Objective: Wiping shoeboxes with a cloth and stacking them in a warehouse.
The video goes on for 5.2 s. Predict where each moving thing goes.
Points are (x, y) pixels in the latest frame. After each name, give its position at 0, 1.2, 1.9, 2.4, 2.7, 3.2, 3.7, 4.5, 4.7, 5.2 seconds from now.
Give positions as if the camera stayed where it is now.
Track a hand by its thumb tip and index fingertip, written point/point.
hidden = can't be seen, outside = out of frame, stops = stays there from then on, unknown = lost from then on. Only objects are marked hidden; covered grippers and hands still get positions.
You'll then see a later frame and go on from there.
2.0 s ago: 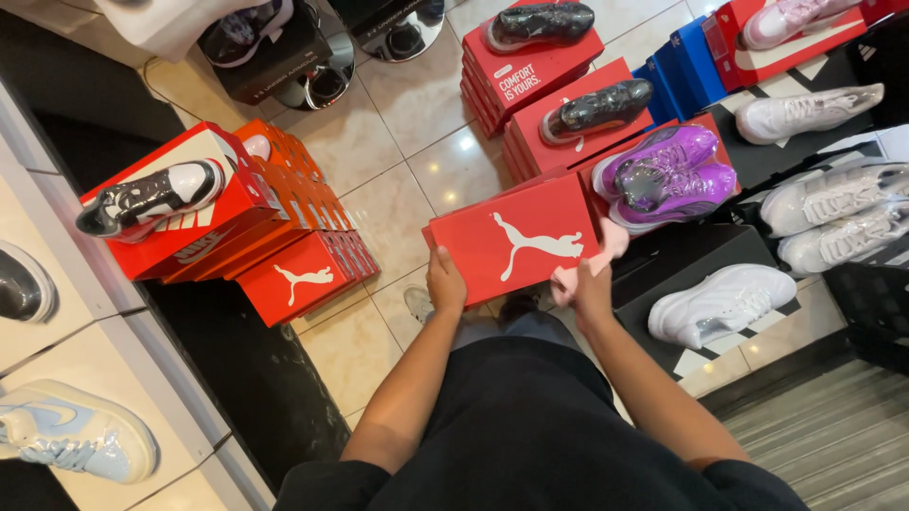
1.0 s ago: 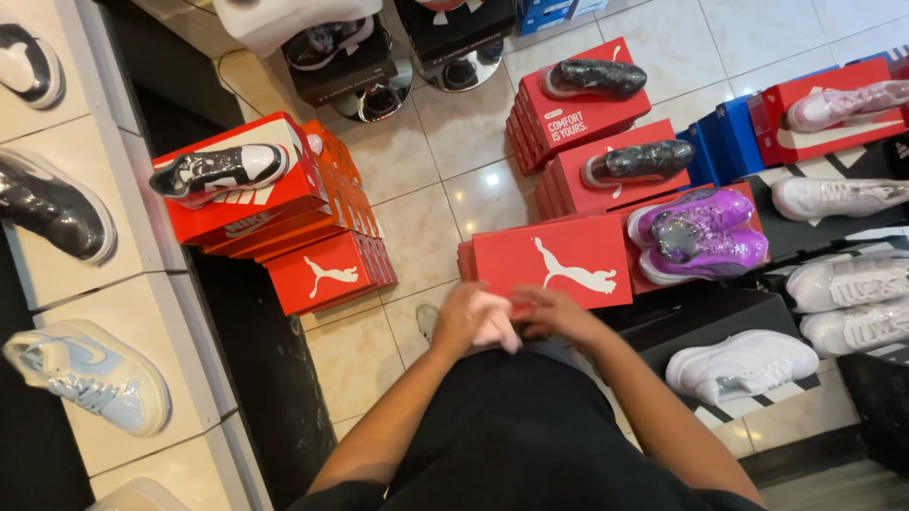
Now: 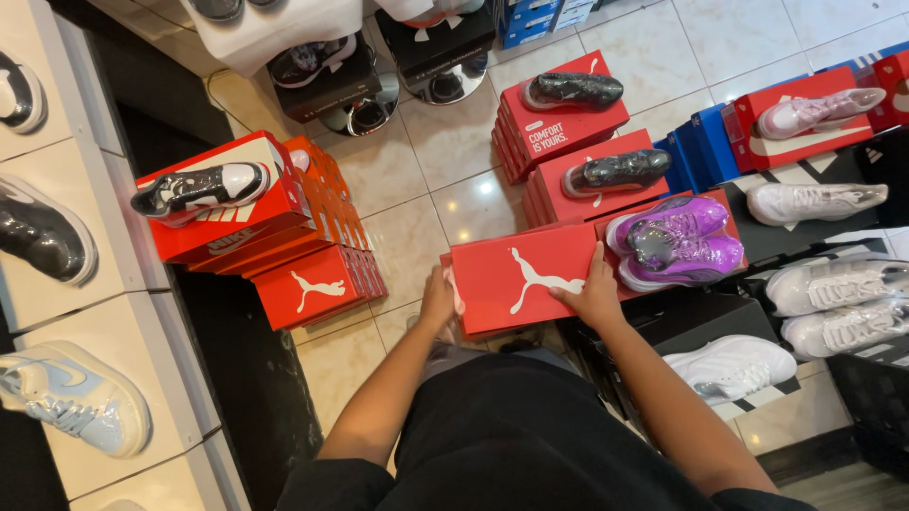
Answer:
red shoebox with white Puma logo: (525, 278) (538, 280) (548, 312) (564, 307) (565, 305) (564, 305) (560, 306) stops
pink cloth: (453, 290) (432, 340) (577, 399) (629, 342) (603, 318) (585, 356) (574, 376) (556, 355) (594, 311) (567, 332)
left hand: (455, 283)/(459, 275) (444, 326)/(456, 304) (560, 407)/(593, 388) (631, 369)/(647, 350) (595, 342)/(617, 322) (586, 368)/(601, 349) (570, 398)/(595, 392) (548, 366)/(564, 360) (602, 325)/(610, 312) (564, 351)/(581, 338)
right hand: (549, 291)/(603, 243) (655, 286)/(650, 262) (653, 381)/(661, 361) (665, 363)/(664, 351) (667, 364)/(666, 352) (671, 369)/(667, 355) (670, 371)/(664, 355) (670, 367)/(663, 352) (667, 367)/(661, 352) (663, 372)/(656, 356)

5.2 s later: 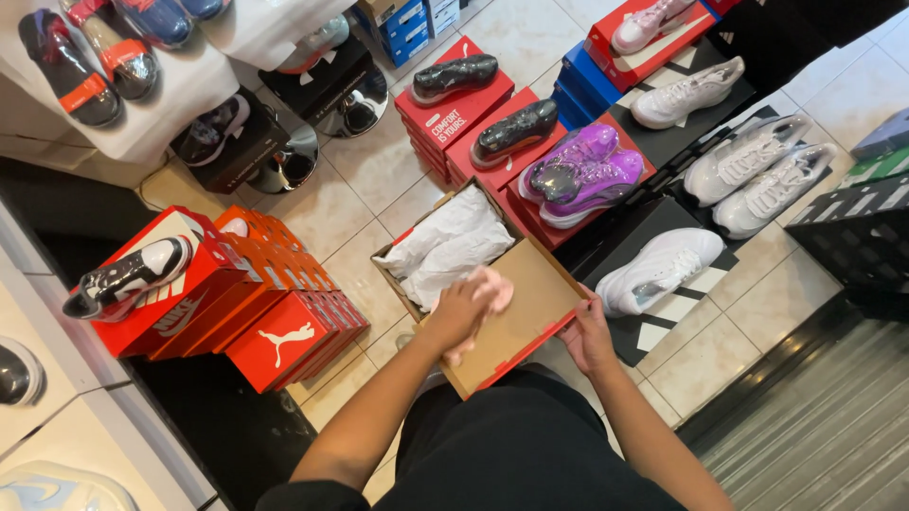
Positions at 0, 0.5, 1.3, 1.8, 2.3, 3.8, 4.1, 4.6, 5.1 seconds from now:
red shoebox with white Puma logo: (476, 280) (476, 283) (436, 257) (445, 260) (370, 295) (267, 342) (263, 341) (256, 345) (256, 345)
pink cloth: (486, 297) (504, 335) (337, 361) (411, 335) (343, 386) (254, 385) (248, 387) (308, 344) (423, 278)
left hand: (490, 315)/(500, 297) (509, 355)/(520, 337) (345, 314)/(353, 327) (398, 284)/(397, 295) (321, 337)/(331, 339) (235, 356)/(238, 375) (230, 361)/(213, 379) (302, 351)/(308, 339) (386, 296)/(370, 265)
right hand: (585, 301)/(579, 290) (590, 304)/(583, 292) (486, 236)/(501, 205) (481, 236)/(496, 225) (404, 277)/(413, 259) (288, 336)/(298, 318) (290, 335)/(307, 314) (289, 353)/(294, 329) (420, 300)/(421, 274)

